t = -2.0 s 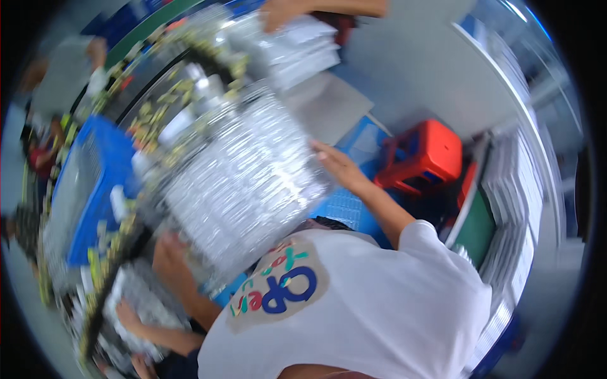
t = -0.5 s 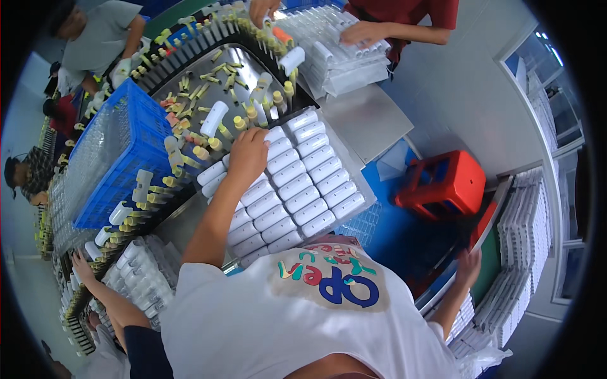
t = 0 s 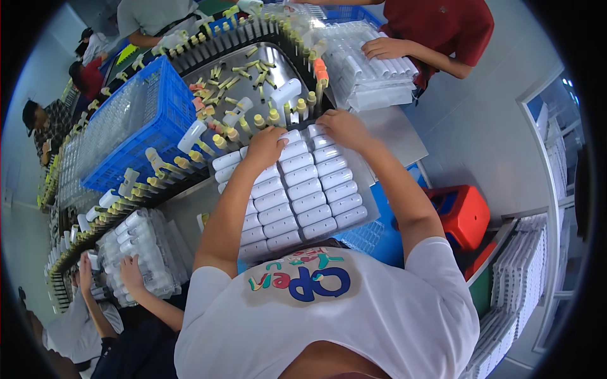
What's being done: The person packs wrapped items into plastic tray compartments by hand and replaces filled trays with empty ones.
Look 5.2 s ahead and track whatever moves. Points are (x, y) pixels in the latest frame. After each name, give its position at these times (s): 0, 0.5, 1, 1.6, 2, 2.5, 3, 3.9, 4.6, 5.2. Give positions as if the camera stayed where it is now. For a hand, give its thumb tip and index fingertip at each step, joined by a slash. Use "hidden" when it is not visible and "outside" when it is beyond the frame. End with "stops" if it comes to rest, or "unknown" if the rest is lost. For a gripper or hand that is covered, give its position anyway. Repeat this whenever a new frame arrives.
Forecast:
clear tray of white shells: (292, 194) (289, 195) (290, 191) (306, 202) (323, 192) (301, 196) (293, 184) stops
white plastic shell: hidden hidden hidden hidden hidden hidden (235, 155) (240, 155) (232, 111) (186, 133)
white plastic shell: hidden hidden hidden hidden hidden hidden (294, 133) (318, 109) (322, 100) (326, 82)
left hand: (285, 141)/(284, 132) (285, 148)/(287, 135) (248, 154)/(237, 146) (248, 179)/(249, 190) (272, 229)/(285, 228) (319, 242)/(332, 232) (334, 252)/(341, 245) (242, 161)/(235, 150) (230, 110)/(231, 97) (196, 143)/(177, 126)
right hand: (327, 129)/(320, 124) (324, 136)/(319, 125) (375, 209)/(371, 210) (362, 208)/(345, 206) (360, 166)/(352, 176) (275, 139)/(287, 146) (309, 130)/(301, 125) (327, 109)/(322, 100) (330, 107)/(328, 94) (328, 89)/(330, 76)

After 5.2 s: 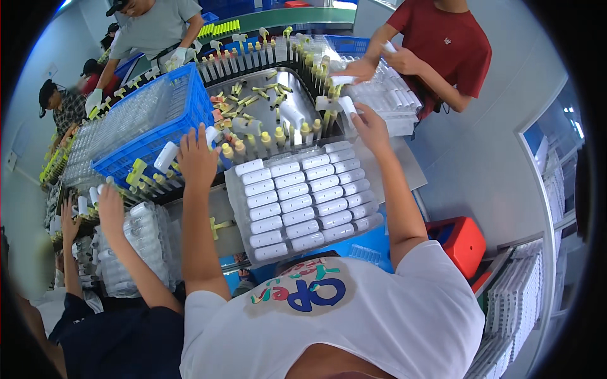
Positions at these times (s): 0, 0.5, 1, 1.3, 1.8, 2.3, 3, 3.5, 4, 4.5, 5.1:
white plastic shell: (249, 168) (251, 166) (256, 168) (255, 168) (239, 127) (205, 133) hidden hidden hidden hidden hidden
white plastic shell: hidden hidden hidden hidden (253, 167) (253, 167) (253, 167) (256, 165) (296, 163) (283, 195) (284, 130)
white plastic shell: (348, 108) (308, 119) (237, 129) hidden hidden hidden hidden hidden hidden hidden hidden
white plastic shell: hidden hidden hidden hidden hidden (353, 126) (294, 131) hidden hidden hidden hidden
white plastic shell: hidden hidden hidden hidden hidden hidden hidden (313, 162) (358, 117) (298, 115) hidden
left hand: (221, 146)/(206, 125) (268, 181)/(268, 171) (259, 178)/(259, 170) (257, 179)/(257, 171) (242, 115)/(229, 113) (208, 133)/(202, 130) (197, 157)/(186, 146) (255, 168)/(254, 160) (289, 169)/(285, 155) (281, 199)/(276, 185) (280, 127)/(278, 117)
right hand: (350, 115)/(352, 103) (313, 128)/(315, 117) (247, 138)/(242, 122) (285, 159)/(282, 152) (343, 157)/(340, 151) (357, 129)/(357, 124) (299, 137)/(296, 129) (318, 161)/(314, 155) (362, 117)/(364, 110) (305, 117)/(301, 105) (345, 156)/(344, 153)

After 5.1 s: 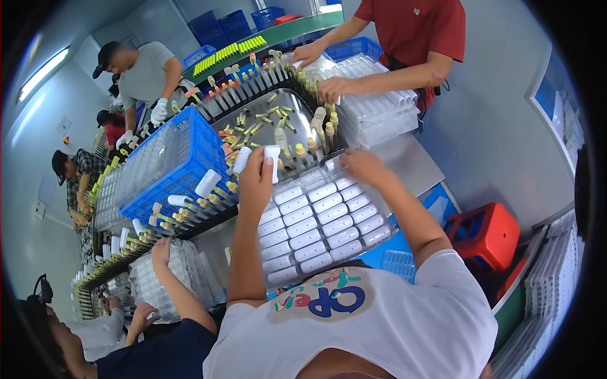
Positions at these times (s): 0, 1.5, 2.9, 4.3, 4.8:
white plastic shell: (271, 161) (204, 176) hidden hidden hidden
white plastic shell: hidden (269, 214) (268, 211) (204, 183) (172, 205)
white plastic shell: (335, 164) (267, 142) hidden hidden hidden
left hand: (270, 158)/(268, 147) (206, 179)/(200, 175) (263, 221)/(261, 208) (209, 186)/(196, 183) (194, 212)/(177, 208)
right hand: (349, 168)/(347, 165) (272, 149)/(267, 137) (270, 136)/(275, 132) (270, 140)/(272, 135) (281, 196)/(276, 187)

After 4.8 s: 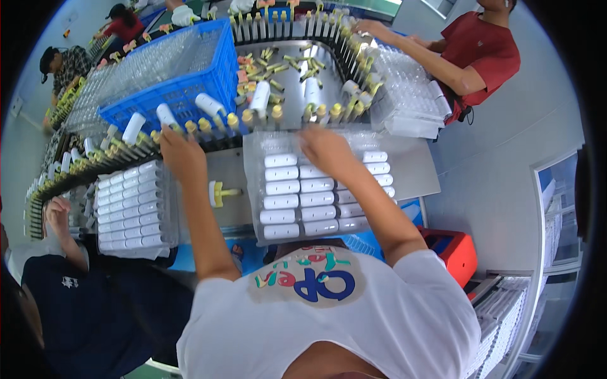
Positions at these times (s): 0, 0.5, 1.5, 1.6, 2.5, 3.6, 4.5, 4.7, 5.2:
white plastic shell: (281, 160) (287, 161) (264, 130) (262, 117) hidden hidden hidden hidden hidden
white plastic shell: (281, 173) (281, 173) (281, 173) (281, 173) (281, 173) (313, 106) (273, 135) (305, 81) (258, 86)
white plastic shell: (313, 171) (324, 158) (330, 74) (334, 77) (358, 91) hidden hidden hidden hidden
white plastic shell: hidden hidden hidden hidden (348, 171) (354, 160) hidden hidden hidden
white plastic shell: hidden hidden hidden hidden hidden hidden hidden (343, 183) (387, 115)
left hand: (191, 131)/(173, 120) (279, 162)/(280, 154) (255, 126)/(255, 120) (254, 114)/(254, 108) (234, 133)/(221, 115) (291, 105)/(291, 97) (255, 134)/(253, 121) (289, 87)/(287, 72) (248, 95)/(244, 86)
right hand: (302, 145)/(299, 133) (333, 165)/(330, 154) (339, 82)/(336, 71) (343, 84)/(341, 73) (363, 92)/(365, 86) (361, 164)/(358, 155) (301, 133)/(301, 122) (353, 178)/(353, 176) (395, 119)/(391, 114)

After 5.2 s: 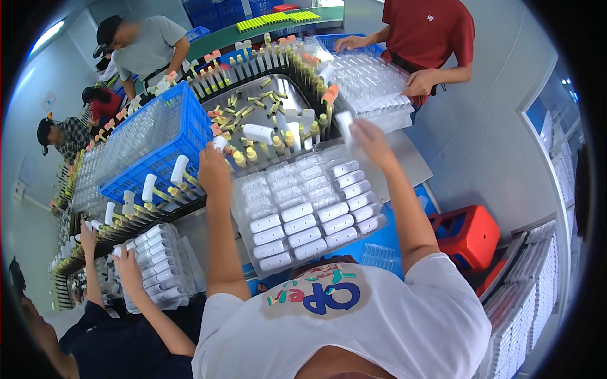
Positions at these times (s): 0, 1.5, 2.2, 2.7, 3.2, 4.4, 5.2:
white plastic shell: (266, 224) (266, 156) (231, 140) (187, 160) hidden hidden hidden
white plastic shell: (268, 236) (268, 236) (268, 236) (268, 236) hidden (253, 133) (181, 162)
white plastic shell: hidden (327, 177) (340, 95) (305, 113) hidden hidden hidden
white plastic shell: hidden hidden hidden hidden (343, 170) (356, 122) (297, 111)
left hand: (219, 150)/(213, 143) (265, 155)/(259, 146) (233, 148)/(225, 137) (188, 165)/(181, 158) (295, 224)/(293, 213) (252, 135)/(245, 140) (181, 166)/(176, 172)
right hand: (353, 127)/(350, 124) (334, 187)/(329, 174) (343, 99)/(346, 89) (314, 119)/(311, 108) (349, 170)/(344, 165) (358, 123)/(360, 118) (305, 118)/(303, 103)

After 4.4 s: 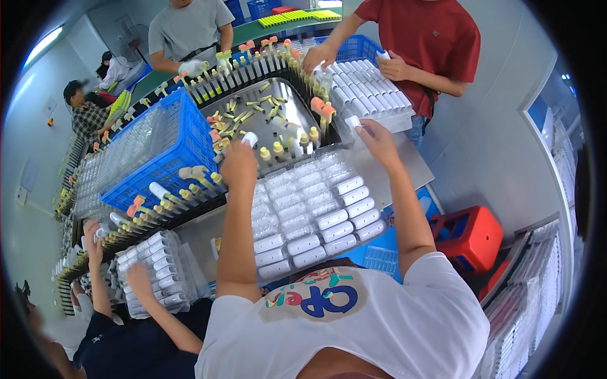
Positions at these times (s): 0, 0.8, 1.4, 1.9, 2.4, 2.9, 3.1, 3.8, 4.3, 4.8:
white plastic shell: (249, 139) (179, 170) hidden hidden hidden hidden hidden hidden hidden hidden
white plastic shell: (267, 244) (267, 244) (276, 240) (282, 234) (273, 227) (279, 156) (275, 123) (233, 143) (190, 162) hidden
white plastic shell: (354, 125) (293, 115) hidden hidden hidden hidden hidden hidden hidden hidden
white plastic shell: (332, 219) (332, 219) (329, 221) (335, 121) (269, 129) hidden hidden hidden hidden hidden
white plastic shell: hidden hidden (349, 185) (349, 185) (347, 186) (345, 186) (344, 185) (330, 110) (255, 135) hidden
left hand: (248, 142)/(242, 146) (178, 174)/(174, 180) (275, 249)/(271, 238) (282, 241)/(278, 228) (269, 232)/(266, 221) (278, 153)/(272, 147) (278, 118)/(270, 118) (236, 147)/(227, 141) (193, 166)/(184, 163) (299, 242)/(297, 234)
right hand: (356, 126)/(358, 121) (301, 123)/(299, 107) (339, 222)/(330, 211) (339, 119)/(340, 113) (277, 141)/(274, 125) (352, 189)/(348, 184) (348, 188)/(345, 181) (333, 103)/(335, 102) (268, 137)/(260, 124) (348, 231)/(339, 224)

